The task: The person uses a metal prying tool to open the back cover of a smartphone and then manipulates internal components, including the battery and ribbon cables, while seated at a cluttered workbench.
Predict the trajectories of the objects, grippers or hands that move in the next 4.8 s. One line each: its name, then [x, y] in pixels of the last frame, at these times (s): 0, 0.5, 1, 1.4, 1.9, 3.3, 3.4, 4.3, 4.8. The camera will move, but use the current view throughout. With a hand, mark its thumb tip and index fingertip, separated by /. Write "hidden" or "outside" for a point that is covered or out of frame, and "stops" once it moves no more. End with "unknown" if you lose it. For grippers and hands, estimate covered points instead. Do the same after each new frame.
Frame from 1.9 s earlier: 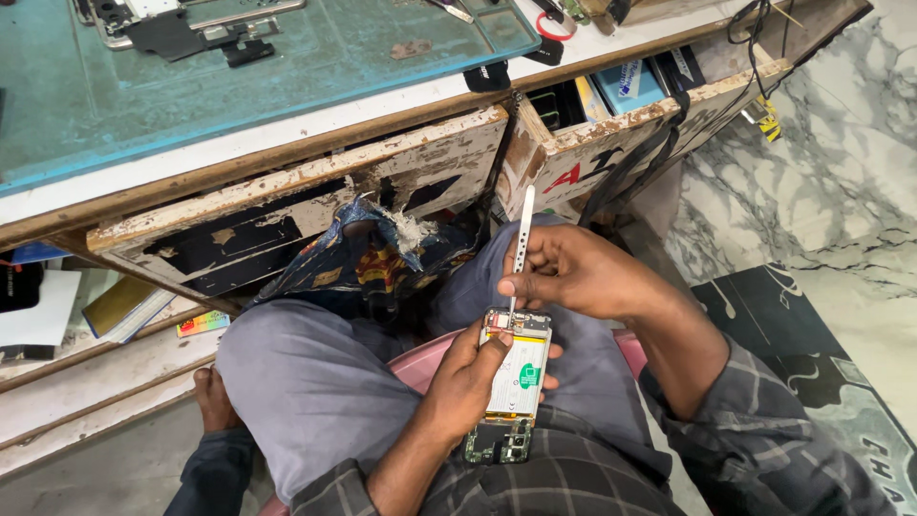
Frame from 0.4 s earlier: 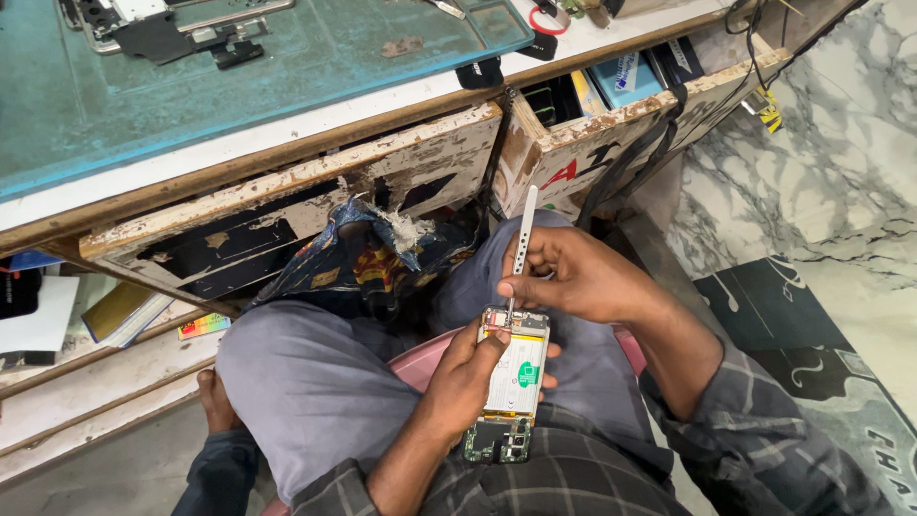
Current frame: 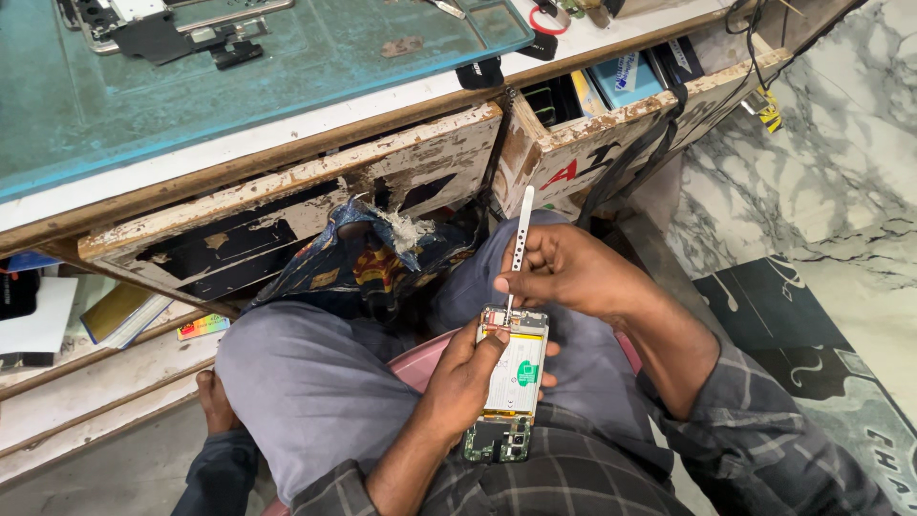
perforated metal tweezers: [519, 251] [522, 248] [511, 257] [502, 256] [521, 318] [523, 313] [522, 313] [526, 316] [523, 321]
left hand: [499, 325]/[528, 321] [499, 324]/[524, 320] [500, 324]/[530, 322] [500, 325]/[529, 322] [499, 328]/[524, 319] [506, 331]/[529, 315] [507, 331]/[529, 315] [512, 335]/[532, 316] [518, 340]/[531, 317]
right hand: [501, 286]/[507, 283] [500, 288]/[505, 284] [483, 301]/[495, 296] [477, 294]/[489, 294] [517, 341]/[510, 312] [499, 330]/[500, 327] stops

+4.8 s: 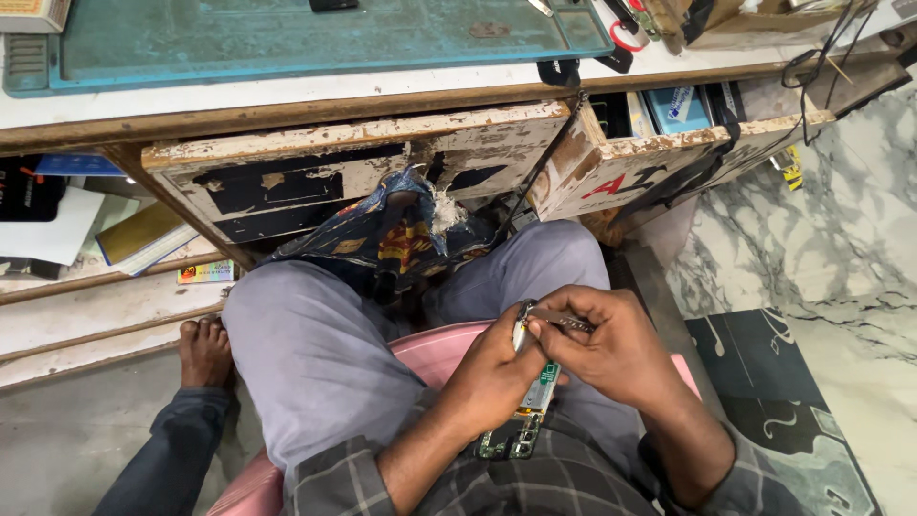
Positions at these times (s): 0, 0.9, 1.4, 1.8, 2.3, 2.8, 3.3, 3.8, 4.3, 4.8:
perforated metal tweezers: [559, 318] [550, 307] [530, 305] [528, 280] [635, 237] [636, 267] [628, 299] stops
left hand: [549, 336]/[561, 317] [548, 337]/[563, 318] [545, 339]/[567, 323] [539, 332]/[562, 329] stops
right hand: [536, 329]/[535, 320] [535, 317]/[535, 307] [531, 316]/[522, 302] [518, 296]/[518, 294] [639, 230]/[597, 247] [606, 280]/[601, 270] [584, 316]/[588, 298] [587, 311]/[589, 293] [591, 307]/[590, 294] [597, 310]/[594, 297]

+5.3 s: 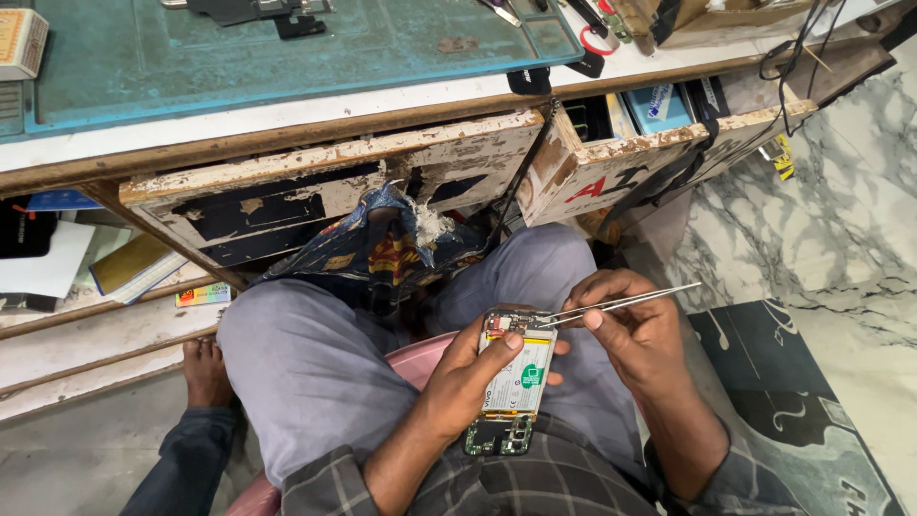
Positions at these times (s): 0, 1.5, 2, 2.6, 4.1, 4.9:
perforated metal tweezers: [619, 302] [598, 307] [597, 310] [595, 302] [583, 317] [575, 21]
right hand: [587, 317]/[587, 302] [562, 319]/[575, 308] [560, 321]/[575, 310] [562, 316]/[576, 303] [533, 319]/[544, 305] [564, 34]/[587, 9]

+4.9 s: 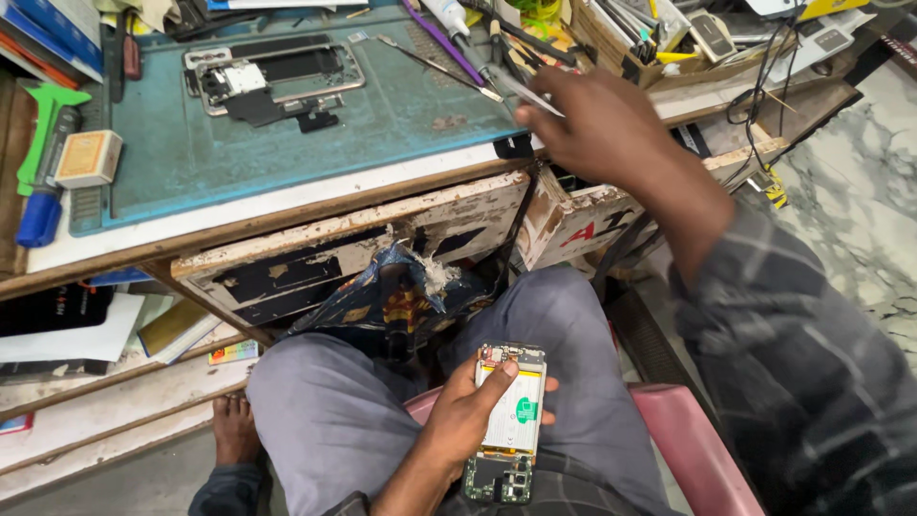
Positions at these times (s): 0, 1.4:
perforated metal tweezers: [533, 99] [509, 103]
right hand: [520, 114]/[538, 92] [438, 50]/[426, 44]

